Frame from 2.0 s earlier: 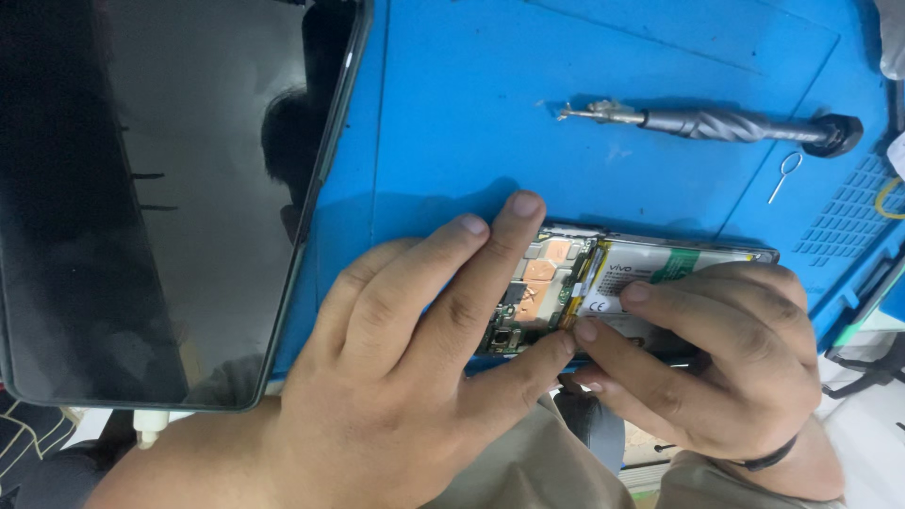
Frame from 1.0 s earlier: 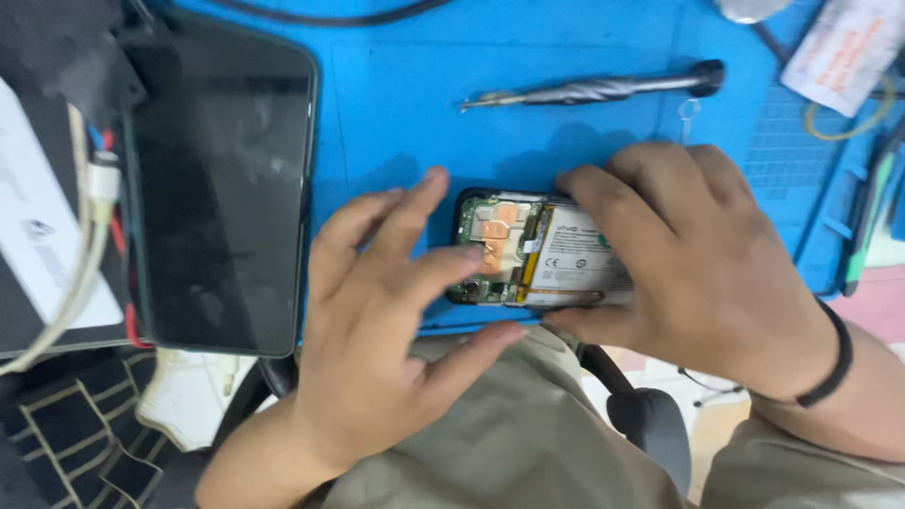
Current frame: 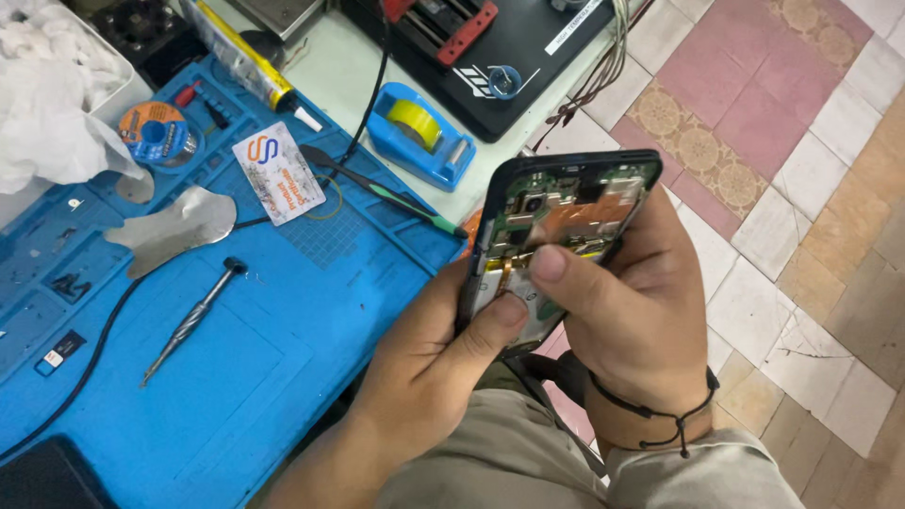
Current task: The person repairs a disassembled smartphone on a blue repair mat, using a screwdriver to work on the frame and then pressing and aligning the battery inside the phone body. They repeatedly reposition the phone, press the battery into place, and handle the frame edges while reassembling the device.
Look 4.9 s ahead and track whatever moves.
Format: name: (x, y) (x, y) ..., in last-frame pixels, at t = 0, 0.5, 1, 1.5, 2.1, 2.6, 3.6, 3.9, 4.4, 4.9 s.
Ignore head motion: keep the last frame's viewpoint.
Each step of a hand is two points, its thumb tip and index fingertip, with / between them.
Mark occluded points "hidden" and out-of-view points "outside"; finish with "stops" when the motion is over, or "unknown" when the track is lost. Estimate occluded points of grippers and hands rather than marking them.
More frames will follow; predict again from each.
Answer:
opened Vivo smartphone with exposed battery: (552, 254) (615, 324) (587, 319) (590, 316) (596, 332) (595, 333) (554, 306) (538, 276) (474, 254) (391, 249)
left hand: (510, 309)/(525, 266) (564, 384)/(588, 331) (549, 368)/(573, 318) (547, 370)/(565, 324) (562, 388)/(580, 335) (557, 388)/(576, 341) (526, 420)/(554, 315) (528, 408)/(523, 283) (512, 355)/(450, 274) (446, 328)/(376, 267)
right hand: (542, 256)/(566, 201) (601, 338)/(658, 264) (573, 319)/(612, 246) (575, 321)/(617, 252) (586, 341)/(628, 255) (582, 340)/(626, 262) (565, 312)/(591, 212) (566, 302)/(635, 160) (505, 334)/(546, 284) (464, 298)/(480, 263)

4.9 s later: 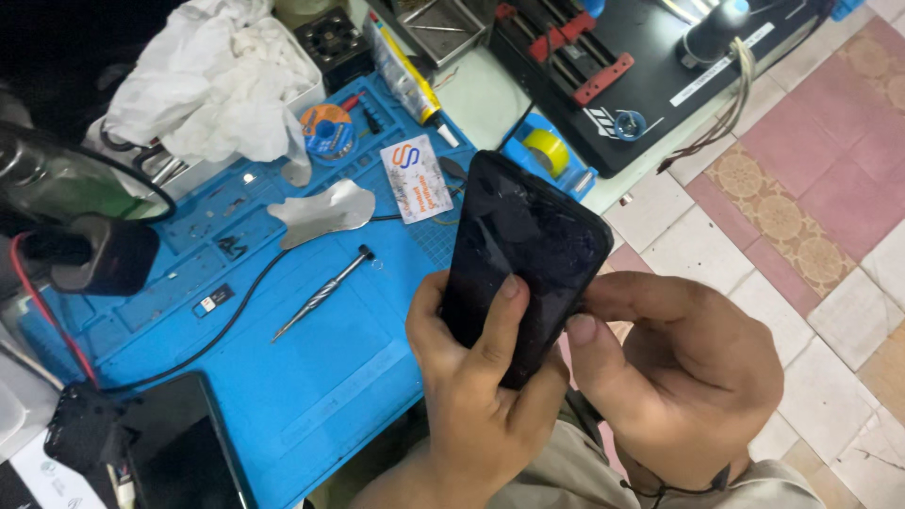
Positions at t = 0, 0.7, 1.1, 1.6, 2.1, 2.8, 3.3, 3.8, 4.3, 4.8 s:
opened Vivo smartphone with exposed battery: (520, 269) (468, 277) (465, 290) (449, 296) (399, 314) (338, 337) (321, 331) (323, 322) (327, 315) (334, 311)
left hand: (551, 352)/(518, 282) (507, 343)/(465, 293) (530, 364)/(454, 306) (511, 395)/(439, 322) (444, 401)/(384, 310) (408, 451)/(325, 370) (392, 421)/(319, 345) (371, 369)/(311, 313) (397, 366)/(314, 301) (415, 368)/(325, 308)
right hand: (585, 326)/(606, 296) (533, 321)/(546, 291) (523, 335)/(577, 264) (494, 353)/(559, 268) (429, 351)/(467, 263) (400, 418)/(407, 332) (353, 389)/(378, 302) (349, 347)/(355, 287) (377, 336)/(367, 279) (377, 321)/(376, 251)

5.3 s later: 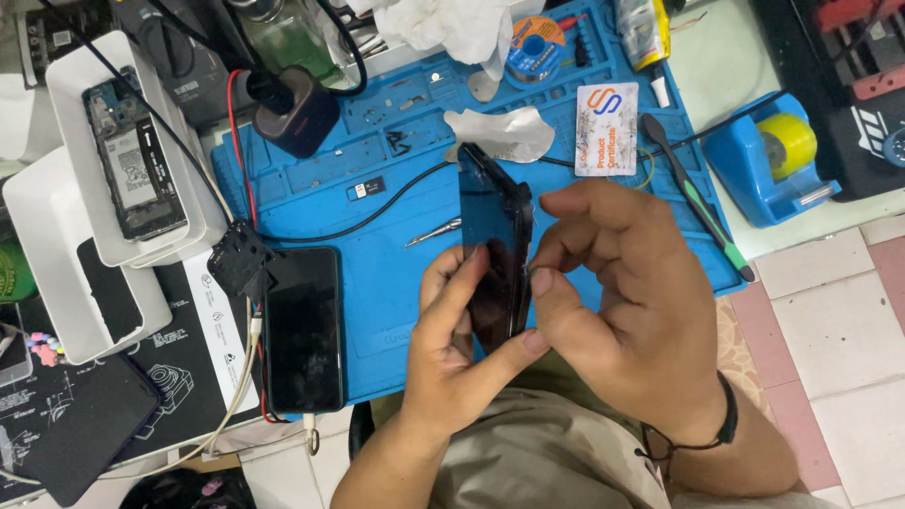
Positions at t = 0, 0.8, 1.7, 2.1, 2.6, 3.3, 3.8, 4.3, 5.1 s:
opened Vivo smartphone with exposed battery: (496, 252) (505, 254) (509, 256) (511, 258) (518, 256) (466, 256) (430, 244) (428, 252) (484, 292)
left hand: (539, 346)/(486, 249) (541, 356)/(491, 252) (543, 362)/(497, 259) (545, 363)/(496, 261) (549, 360)/(502, 256) (439, 311)/(467, 228) (412, 287)/(425, 219) (409, 292)/(411, 229) (476, 448)/(481, 367)
right hand: (540, 283)/(564, 198) (542, 300)/(577, 190) (557, 307)/(602, 192) (556, 305)/(588, 189) (559, 291)/(583, 196) (527, 291)/(527, 239) (497, 358)/(512, 238) (491, 387)/(497, 223) (544, 346)/(483, 241)

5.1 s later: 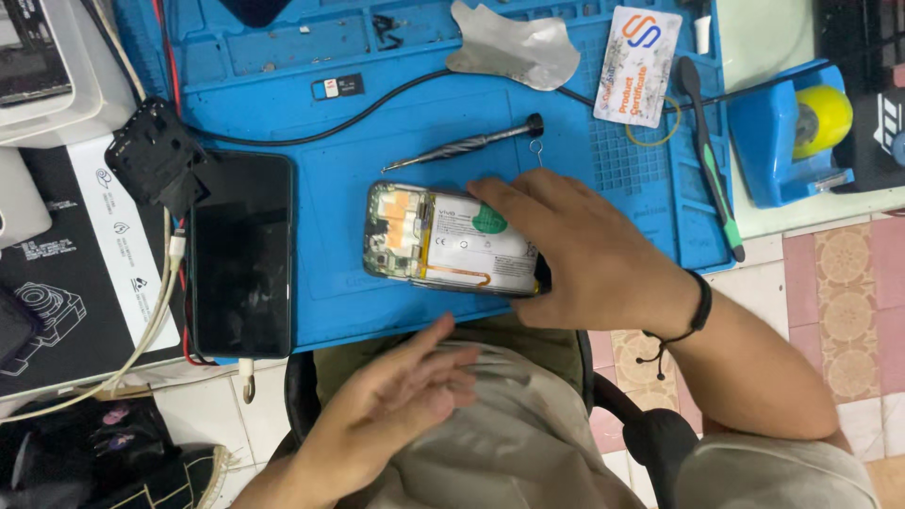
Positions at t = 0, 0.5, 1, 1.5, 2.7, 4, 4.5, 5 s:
gray precision screwdriver: (464, 146) (464, 146) (515, 128) (629, 160) (599, 174) (596, 167) (609, 156) (597, 163)
left hand: (439, 406)/(449, 319) (465, 297)/(369, 184) (486, 292)/(423, 198) (500, 291)/(437, 194) (497, 302)/(411, 187) (479, 300)/(419, 195) stops
right hand: (521, 305)/(475, 182) (527, 251)/(472, 156) (580, 127)/(579, 118) (660, 166)/(667, 144) (637, 183)/(634, 169) (632, 187)/(681, 161) (637, 157)/(622, 122) (641, 175)/(618, 149)

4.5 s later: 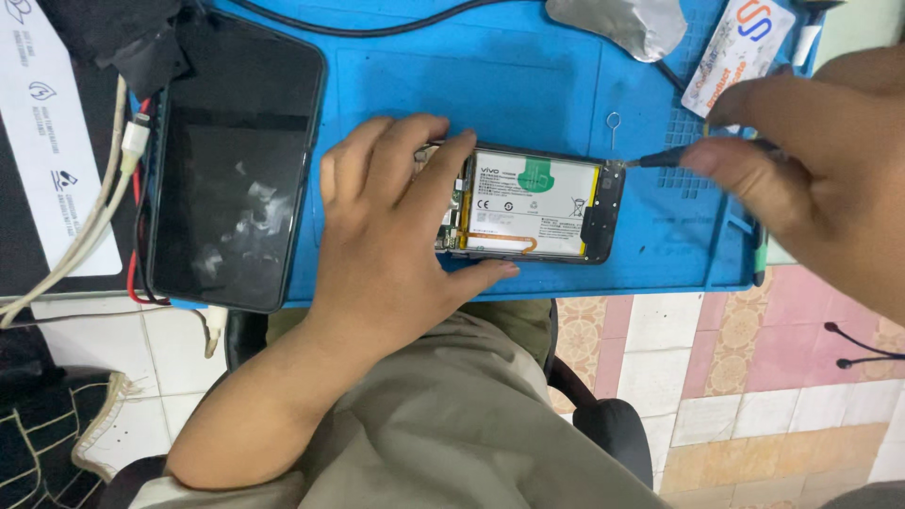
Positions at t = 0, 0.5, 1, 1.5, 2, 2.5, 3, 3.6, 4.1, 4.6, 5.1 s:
gray precision screwdriver: (693, 154) (679, 159) (711, 154) (733, 161) (724, 166) (724, 168) (715, 162) (712, 166) (706, 174) (724, 203) (716, 210)
right hand: (713, 161)/(712, 119) (714, 183)/(700, 148) (735, 173)/(715, 124) (730, 164)/(758, 138) (724, 163)/(749, 141) (727, 166)/(753, 148) (708, 177)/(727, 128) (732, 170)/(717, 106) (732, 194)/(730, 164) (732, 213)/(752, 182) (713, 215)/(736, 194)

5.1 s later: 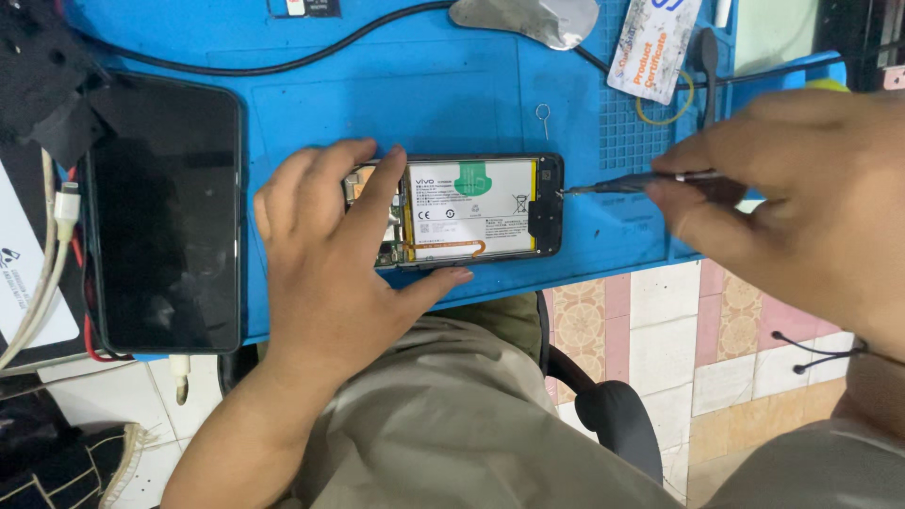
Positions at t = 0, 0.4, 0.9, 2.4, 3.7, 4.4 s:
gray precision screwdriver: (651, 182) (641, 182) (652, 174) (654, 178) (655, 209) (642, 216)
right hand: (653, 187)/(672, 162) (641, 203)/(668, 172) (655, 173)/(691, 160) (670, 195)/(649, 128) (654, 219)/(677, 193) (641, 230)/(628, 178)

